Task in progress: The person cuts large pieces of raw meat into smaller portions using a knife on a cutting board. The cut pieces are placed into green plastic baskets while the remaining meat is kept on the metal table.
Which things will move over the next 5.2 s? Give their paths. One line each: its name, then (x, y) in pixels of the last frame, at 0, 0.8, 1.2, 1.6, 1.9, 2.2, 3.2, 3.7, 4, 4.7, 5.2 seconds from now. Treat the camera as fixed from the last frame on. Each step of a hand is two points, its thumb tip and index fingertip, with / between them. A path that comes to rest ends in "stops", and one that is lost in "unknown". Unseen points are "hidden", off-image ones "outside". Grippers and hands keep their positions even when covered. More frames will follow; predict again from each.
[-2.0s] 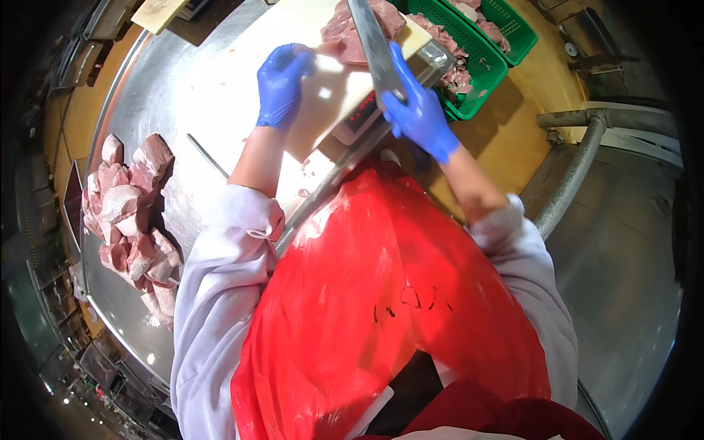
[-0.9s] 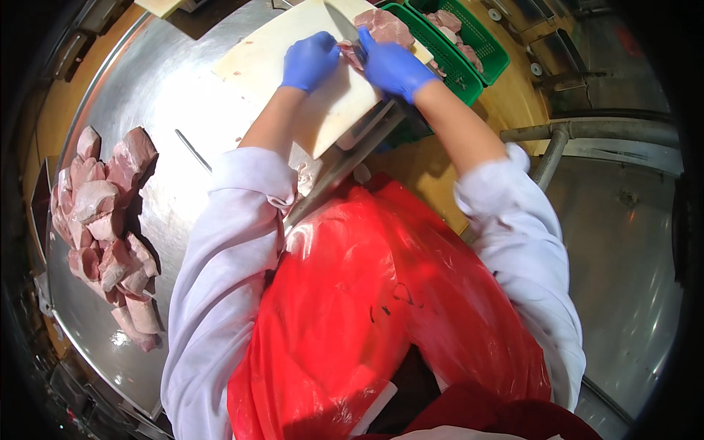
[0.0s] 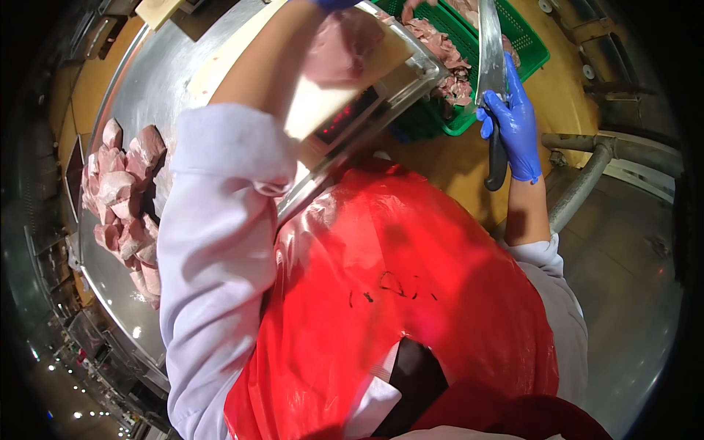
large knife with black handle: (492, 77) (546, 105) (534, 86) (468, 18) (409, 6) (403, 21) (489, 43) (335, 40) (315, 16) (336, 124) (266, 63)
trimmed pink meat chunk: (343, 46) outside hidden hidden hidden hidden hidden hidden hidden hidden hidden
thick pork loin chunk: (146, 148) (146, 148) (146, 148) (146, 148) (145, 146) (147, 143) (308, 60) (302, 64) (301, 64) (301, 63) (301, 50)
left hand: outside outside (311, 8)/(295, 3) (155, 174)/(150, 184) (153, 144)/(145, 154) (153, 134)/(145, 140) (264, 91)/(228, 86) (268, 66)/(273, 49) (276, 94)/(269, 89) (271, 97)/(264, 97) (285, 98)/(279, 94)
right hand: (487, 93)/(501, 57) (541, 116)/(556, 100) (528, 98)/(543, 80) (468, 41)/(480, 12) (411, 44)/(422, 3) (405, 63)/(420, 19) (484, 65)/(496, 33) (335, 51)/(330, 34) (308, 24)/(305, 11) (397, 170)/(359, 127) (295, 87)/(276, 48)

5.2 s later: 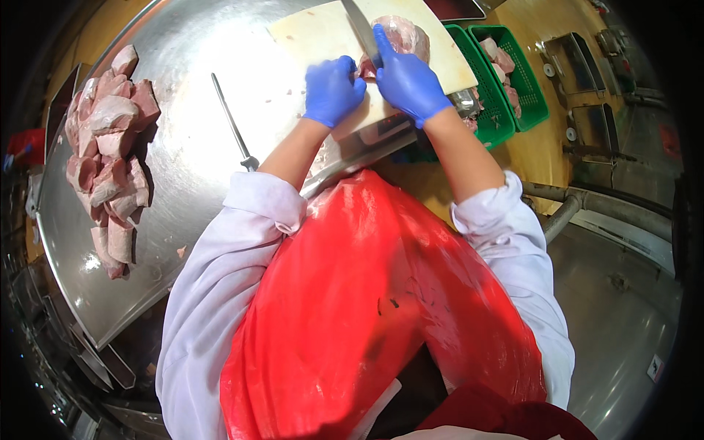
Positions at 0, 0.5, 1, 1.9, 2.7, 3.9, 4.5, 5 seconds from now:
large knife with black handle: (366, 38) (446, 120) (503, 135) (449, 38) (382, 75) (384, 84) (350, 36) (464, 141)
thick pork loin chunk: (400, 43) (398, 57) (398, 57) (390, 45) (391, 46) (392, 49) (397, 47) (388, 58)
left hand: (357, 77)/(351, 72) (308, 54)/(303, 57) (435, 23)/outside (400, 74)/(395, 74) (387, 89)/(386, 92) (280, 52)/(274, 47) (353, 73)/(347, 73) (349, 68)/(344, 57)
right hand: (383, 70)/(381, 31) (494, 162)/(467, 129) (499, 167)/(514, 138) (445, 51)/(451, 20) (436, 83)/(404, 74) (421, 124)/(402, 81) (384, 79)/(372, 39) (488, 180)/(483, 140)

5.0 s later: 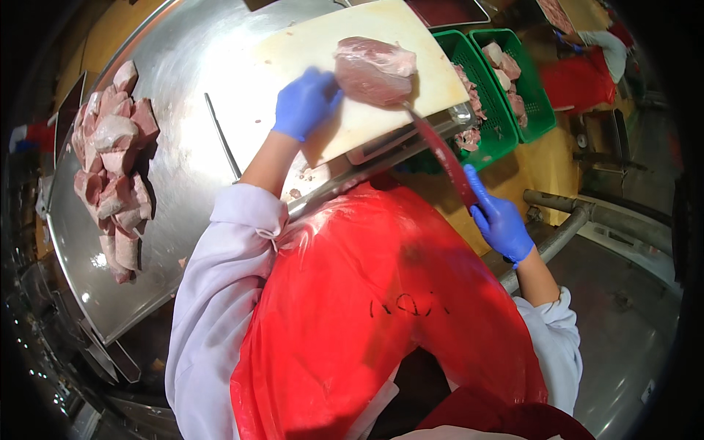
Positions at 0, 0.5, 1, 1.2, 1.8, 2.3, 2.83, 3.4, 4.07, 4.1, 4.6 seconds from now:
large knife with black handle: (451, 167) (516, 159) (414, 86) (407, 38) (416, 71) (368, 34) (356, 55) (446, 119) (429, 111) (436, 115) (521, 144)
thick pork loin chunk: (375, 71) (375, 71) (360, 72) (357, 73) (381, 76) (410, 60) (404, 55) (407, 66) stops
left hand: (333, 89)/(328, 78) (468, 49)/(457, 30) (332, 39)/(333, 40) (339, 66)/(336, 68) (368, 65)/(365, 60) (371, 79)/(368, 81) (367, 85)/(366, 85) (336, 103)/(329, 99) (342, 110)/(341, 107) (337, 110)/(334, 105) (418, 121)/(423, 112)
right hand: (476, 208)/(470, 167) (504, 189)/(527, 160) (412, 107)/(416, 84) (396, 43)/(397, 38) (402, 91)/(410, 75) (397, 83)/(395, 42) (399, 95)/(374, 57) (499, 154)/(469, 127) (473, 142)/(445, 112) (484, 148)/(456, 118) (517, 173)/(533, 144)

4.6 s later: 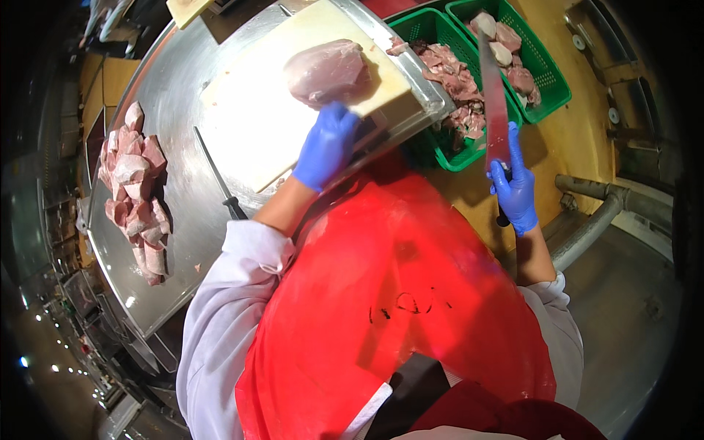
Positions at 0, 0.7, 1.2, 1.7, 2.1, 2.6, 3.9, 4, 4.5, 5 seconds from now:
large knife with black handle: (496, 126) (495, 132) (413, 85) (357, 29) (353, 67) (357, 56) (399, 107) (368, 95) (313, 85) (318, 77)
thick pork loin chunk: (327, 74) (335, 57) (291, 102) (316, 91) (319, 89) (308, 83) (299, 75) stops
left hand: (357, 126)/(359, 115) (346, 63)/(332, 32) (260, 84)/(253, 68) (268, 115)/(266, 107) (295, 79)/(297, 87) (307, 115)/(300, 85) (300, 99)/(293, 93) (296, 100)/(290, 92) (296, 90)/(294, 91) (310, 88)/(307, 87)
right hand: (495, 163)/(511, 125) (486, 166)/(508, 130) (408, 126)/(413, 97) (350, 47)/(353, 32) (343, 79)/(347, 68) (349, 65)/(355, 41) (402, 146)/(415, 97) (375, 136)/(388, 87) (326, 125)/(335, 79) (316, 143)/(340, 105)

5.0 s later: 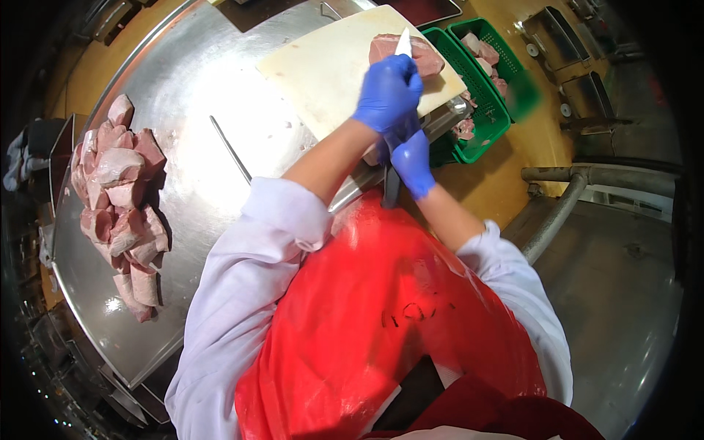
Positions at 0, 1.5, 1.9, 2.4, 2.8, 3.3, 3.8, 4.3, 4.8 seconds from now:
large knife with black handle: (400, 66) (396, 58) (392, 20) (443, 81) (482, 91) (399, 63) (371, 70) (450, 135) (362, 66)
thick pork loin chunk: (408, 57) (406, 56) (414, 57) (396, 57) (360, 57) (372, 68) (382, 64) stops
left hand: (409, 71)/(402, 70) (412, 74)/(403, 76) (412, 46)/(404, 48) outside (376, 35)/(358, 29) (340, 67)/(325, 60) (296, 83)/(285, 79) (381, 87)/(358, 85) (351, 83)/(345, 85)
right hand: (390, 126)/(417, 93) (372, 111)/(387, 83) (356, 64)/(369, 41) (440, 96)/(449, 62) (480, 105)/(487, 79) (408, 81)/(401, 42) (393, 103)/(384, 62) (464, 168)/(462, 127) (380, 106)/(379, 63)

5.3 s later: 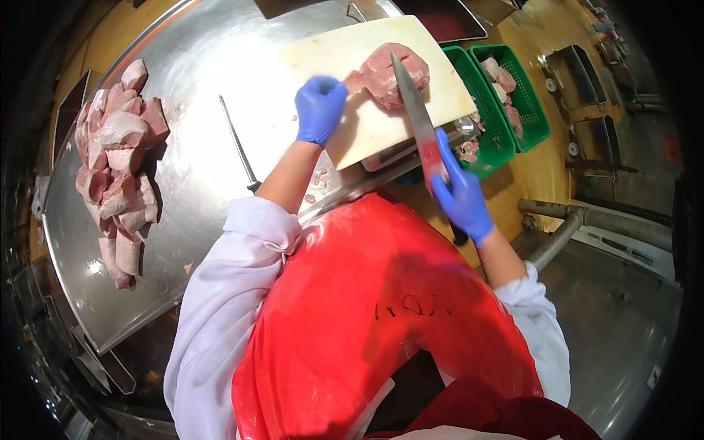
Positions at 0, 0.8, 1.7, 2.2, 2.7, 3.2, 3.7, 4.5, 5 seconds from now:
large knife with black handle: (426, 137) (459, 125) (531, 159) (524, 149) (467, 87) (437, 104) (419, 104) (445, 112) (507, 146)
thick pork loin chunk: (394, 76) (428, 86) (531, 48) hidden hidden hidden hidden hidden hidden
long pork loin chunk with fat: hidden hidden hidden hidden hidden (130, 199) (127, 198) (260, 80) (402, 82)
small meat trimming: (352, 82) (506, 68) hidden hidden hidden hidden hidden hidden hidden
left hand: (341, 86)/(337, 87) (482, 43)/(470, 19) (510, 25)/(514, 36) (337, 59)/(341, 61) (131, 156)/(110, 174) (96, 179)/(94, 181) (120, 185)/(103, 226) (264, 94)/(238, 55) (357, 78)/(311, 31)
right hand: (436, 179)/(441, 134) (460, 162)/(469, 125) (523, 181)/(539, 162) (516, 165)/(532, 149) (465, 120)/(480, 90) (435, 139)/(452, 103) (421, 133)/(432, 94) (445, 144)/(459, 108) (495, 168)/(511, 146)

